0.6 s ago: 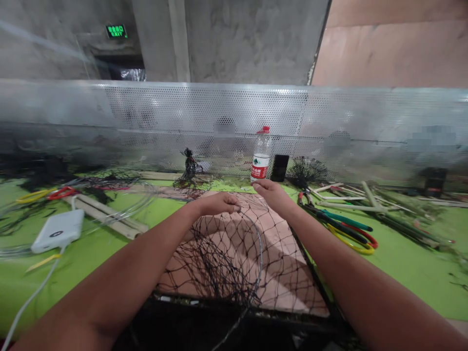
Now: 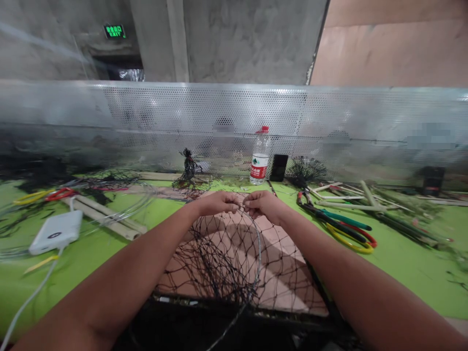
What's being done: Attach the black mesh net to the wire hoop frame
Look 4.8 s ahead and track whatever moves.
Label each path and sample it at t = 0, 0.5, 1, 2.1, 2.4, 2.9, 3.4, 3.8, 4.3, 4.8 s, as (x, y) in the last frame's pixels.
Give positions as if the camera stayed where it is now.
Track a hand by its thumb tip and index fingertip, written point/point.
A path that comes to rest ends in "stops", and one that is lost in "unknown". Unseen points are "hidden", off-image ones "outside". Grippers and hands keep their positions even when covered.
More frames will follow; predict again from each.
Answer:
left hand: (239, 209)/(241, 208) (235, 214)/(242, 208) (240, 199)/(239, 205) (241, 212)/(246, 206) (242, 210)/(239, 215) (239, 218)/(243, 215) (236, 212)/(240, 213) (237, 214)/(246, 205) (237, 211)/(242, 211) (239, 216)/(242, 215)
right hand: (245, 205)/(246, 205) (246, 209)/(246, 205) (243, 207)/(242, 205) (245, 189)/(248, 197) (246, 188)/(247, 193) (240, 200)/(242, 205) (238, 225)/(237, 233) (236, 224)/(237, 231) (244, 195)/(244, 202) (252, 185)/(252, 191)

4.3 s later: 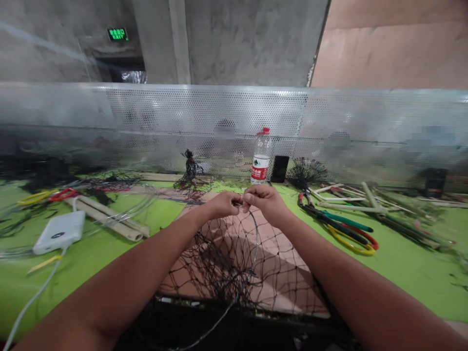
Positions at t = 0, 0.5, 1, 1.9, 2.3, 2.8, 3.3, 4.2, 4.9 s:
right hand: (246, 196)/(245, 203) (253, 186)/(254, 192) (249, 190)/(249, 195) (266, 176)/(269, 181) (266, 181)/(270, 183) (266, 192)/(262, 194) (260, 199)/(265, 203) (257, 198)/(256, 199) (255, 198)/(257, 199)

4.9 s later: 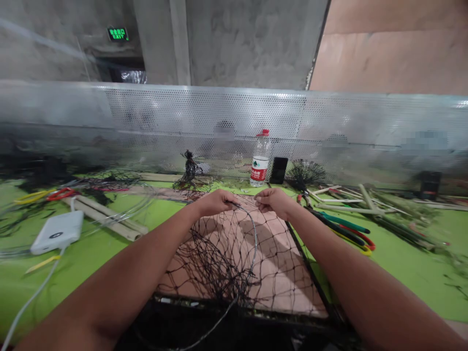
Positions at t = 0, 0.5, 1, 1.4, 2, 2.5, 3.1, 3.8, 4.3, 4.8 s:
left hand: (232, 208)/(240, 208) (231, 208)/(243, 208) (231, 209)/(240, 209) (230, 208)/(239, 209) (232, 208)/(238, 210) (229, 210)/(237, 211) (232, 208)/(237, 208) (237, 214)/(246, 209) (243, 219)/(234, 218) (239, 213)/(231, 214)
right hand: (254, 199)/(256, 199) (250, 208)/(247, 205) (249, 196)/(249, 203) (246, 206)/(256, 211) (244, 208)/(242, 201) (238, 215)/(239, 219) (236, 218)/(237, 219) (245, 191)/(250, 195) stops

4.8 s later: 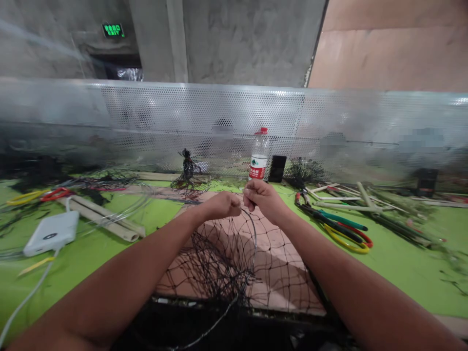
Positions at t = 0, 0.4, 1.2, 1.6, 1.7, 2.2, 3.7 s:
left hand: (237, 211)/(230, 213) (232, 209)/(226, 212) (233, 218)/(222, 216) (234, 206)/(225, 206) (234, 207)/(225, 206) (239, 201)/(229, 208) (238, 198)/(233, 205)
right hand: (245, 190)/(249, 194) (245, 192)/(249, 195) (252, 183)/(256, 188) (252, 184)/(255, 188) (251, 184)/(254, 189) (252, 183)/(254, 188) (254, 181)/(257, 184)

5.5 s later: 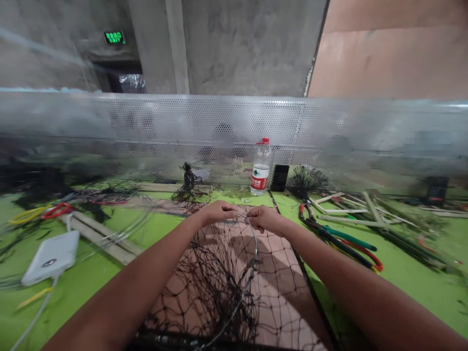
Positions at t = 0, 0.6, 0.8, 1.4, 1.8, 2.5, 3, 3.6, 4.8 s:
left hand: (239, 214)/(233, 218) (242, 215)/(245, 219) (241, 212)/(245, 218) (244, 216)/(236, 223) (243, 214)/(234, 220) (241, 216)/(234, 221) (240, 210)/(234, 217) (241, 210)/(237, 218) (245, 214)/(242, 218)
right hand: (249, 221)/(255, 226) (247, 220)/(253, 226) (246, 219)/(252, 226) (243, 223)/(250, 228) (248, 223)/(248, 217) (252, 231)/(245, 236) (244, 219)/(246, 222) (263, 192)/(267, 201) (264, 192)/(265, 201)

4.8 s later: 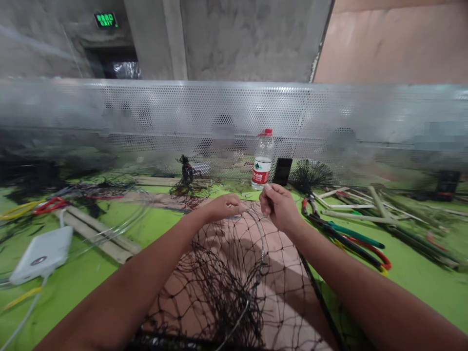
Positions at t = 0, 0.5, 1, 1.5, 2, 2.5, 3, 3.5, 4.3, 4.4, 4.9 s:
right hand: (266, 187)/(268, 197) (266, 186)/(270, 194) (263, 189)/(268, 198) (257, 201)/(252, 197) (251, 202)/(253, 209) (252, 203)/(252, 207) (249, 202)/(251, 205) (249, 209)/(252, 206) (243, 219)/(242, 218) (242, 224)/(240, 221) (242, 223)/(239, 224)

